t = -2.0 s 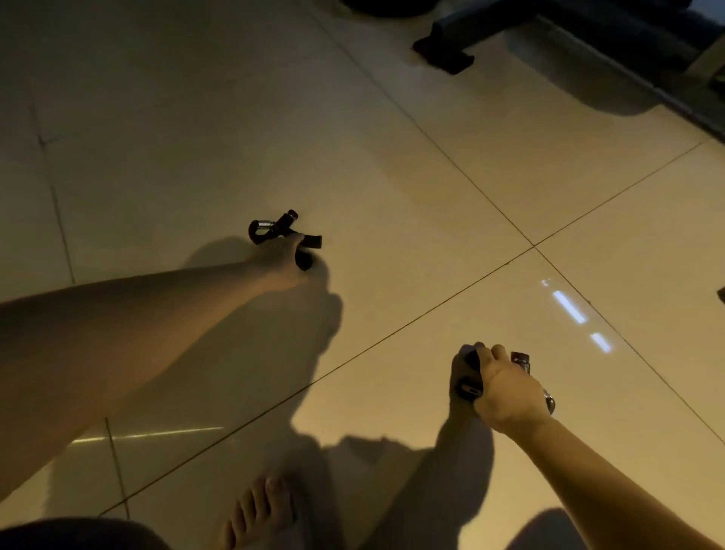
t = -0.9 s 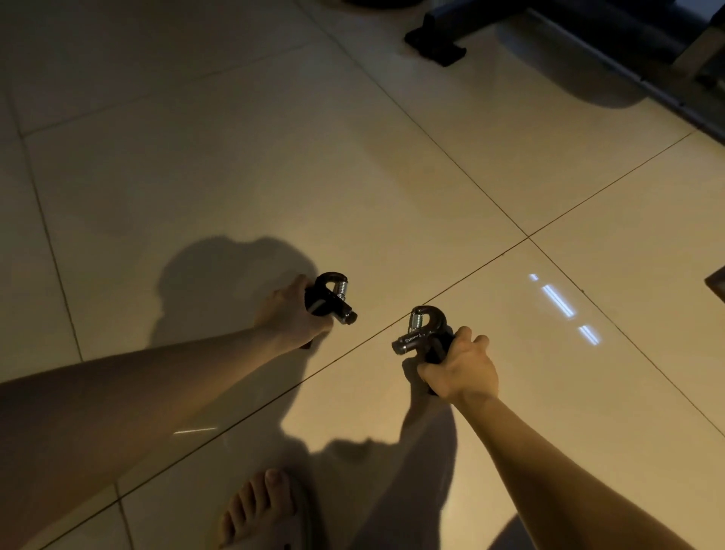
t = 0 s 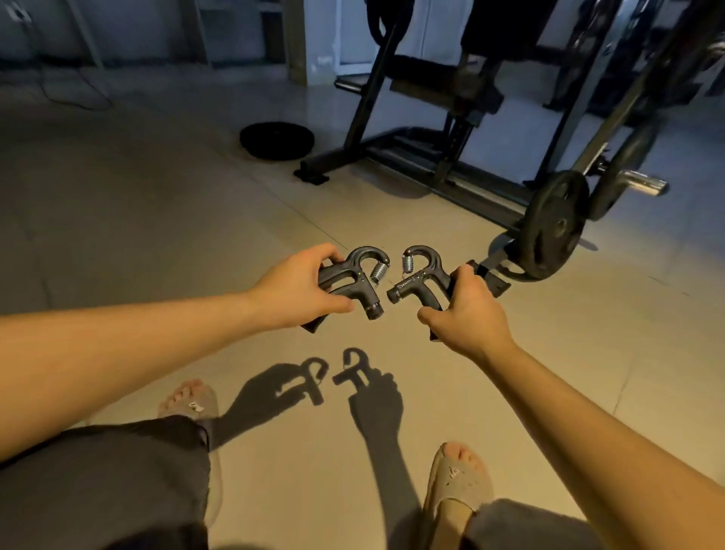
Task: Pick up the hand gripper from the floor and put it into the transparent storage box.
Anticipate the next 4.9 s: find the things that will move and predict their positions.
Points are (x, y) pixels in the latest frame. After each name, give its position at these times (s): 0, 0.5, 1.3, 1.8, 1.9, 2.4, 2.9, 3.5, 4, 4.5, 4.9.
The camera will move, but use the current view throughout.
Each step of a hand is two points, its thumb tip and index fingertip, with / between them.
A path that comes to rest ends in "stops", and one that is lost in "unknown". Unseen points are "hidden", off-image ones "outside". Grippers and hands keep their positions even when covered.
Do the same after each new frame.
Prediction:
black hand gripper: (353, 281) outside hidden hidden hidden hidden hidden hidden hidden hidden hidden
black hand gripper: (427, 282) outside hidden hidden hidden hidden hidden hidden hidden hidden hidden
left hand: (358, 303)/(347, 268) outside/(657, 474) unknown
right hand: (418, 309)/(446, 287) outside unknown

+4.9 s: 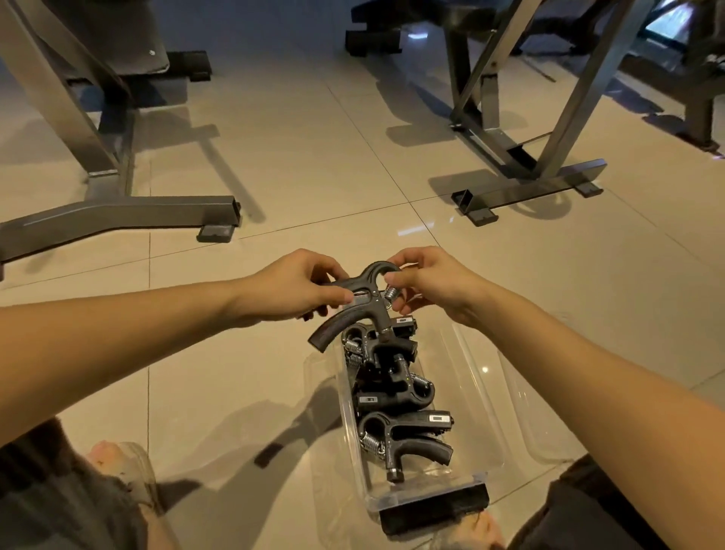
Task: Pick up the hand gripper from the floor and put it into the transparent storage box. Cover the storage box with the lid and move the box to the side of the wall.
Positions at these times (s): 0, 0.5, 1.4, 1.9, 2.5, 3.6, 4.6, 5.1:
black hand gripper: (365, 304) (361, 295) (387, 299) (393, 285) (366, 338) (371, 333) stops
transparent lid with black handle: (546, 403) (546, 403) (546, 403) (546, 403) (546, 403) (546, 403) (564, 382) (566, 381)
left hand: (356, 298)/(351, 292) (354, 307)/(352, 296) (359, 292)/(357, 303) (380, 302)/(373, 311) (351, 407)/(339, 336) (349, 407)/(335, 350) (501, 405)/(469, 351) (505, 406)/(469, 352)
right hand: (388, 280)/(385, 277) (383, 262)/(395, 281) (387, 254)/(386, 248) (391, 303)/(404, 284) (387, 334)/(378, 324) (456, 315)/(452, 301) (508, 407)/(527, 406) (531, 396)/(536, 406)

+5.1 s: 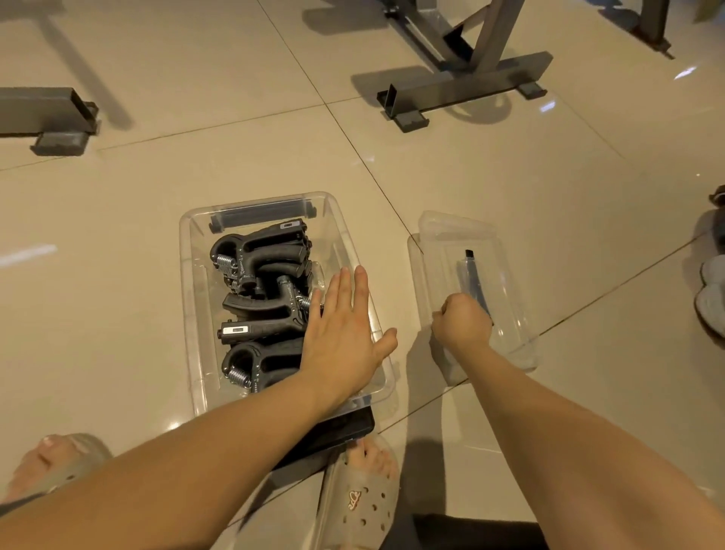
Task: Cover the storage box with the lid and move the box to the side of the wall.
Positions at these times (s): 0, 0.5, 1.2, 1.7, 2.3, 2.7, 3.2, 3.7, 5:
transparent storage box: (281, 318) (281, 318) (281, 318) (281, 318) (281, 318) (281, 318) (281, 318) (294, 329) (268, 339)
transparent lid with black handle: (476, 293) (445, 263) hidden hidden (230, 326) (284, 340) (304, 325) (301, 313) (267, 331)
left hand: (395, 323)/(357, 265) (343, 287)/(311, 248) (219, 261)/(247, 267) (228, 253)/(245, 254) (134, 321)/(128, 344) (159, 384)/(163, 383) (200, 383)/(175, 355) (199, 375)/(174, 343) (187, 436)/(156, 448)
right hand: (441, 313)/(447, 322) (420, 244)/(428, 261) (288, 170)/(299, 222) (369, 84)/(352, 134) (313, 135)/(330, 147) (318, 231)/(330, 210) (323, 215)/(323, 189) (308, 195)/(309, 192) (302, 241)/(307, 233)

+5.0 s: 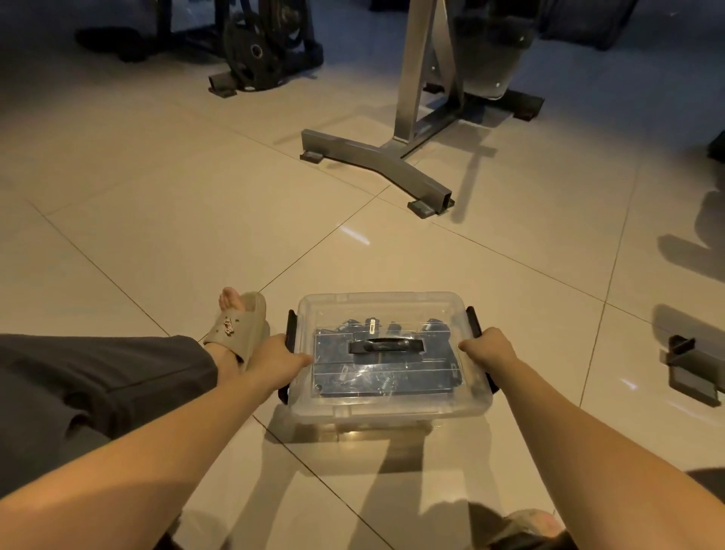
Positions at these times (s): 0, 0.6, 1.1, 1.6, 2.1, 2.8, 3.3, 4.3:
transparent storage box: (385, 370) (380, 364) (381, 356) (212, 279) (30, 285) outside outside outside
transparent lid with black handle: (386, 353) (381, 347) (382, 340) (204, 246) outside outside outside outside
left hand: (313, 356)/(301, 346) (305, 342)/(298, 335) (307, 338)/(301, 326) (101, 272)/(93, 268) outside outside outside outside
right hand: (462, 347)/(472, 348) (463, 344)/(470, 345) (461, 340)/(468, 338) (292, 211)/(302, 214) (88, 188)/(105, 187) outside outside outside

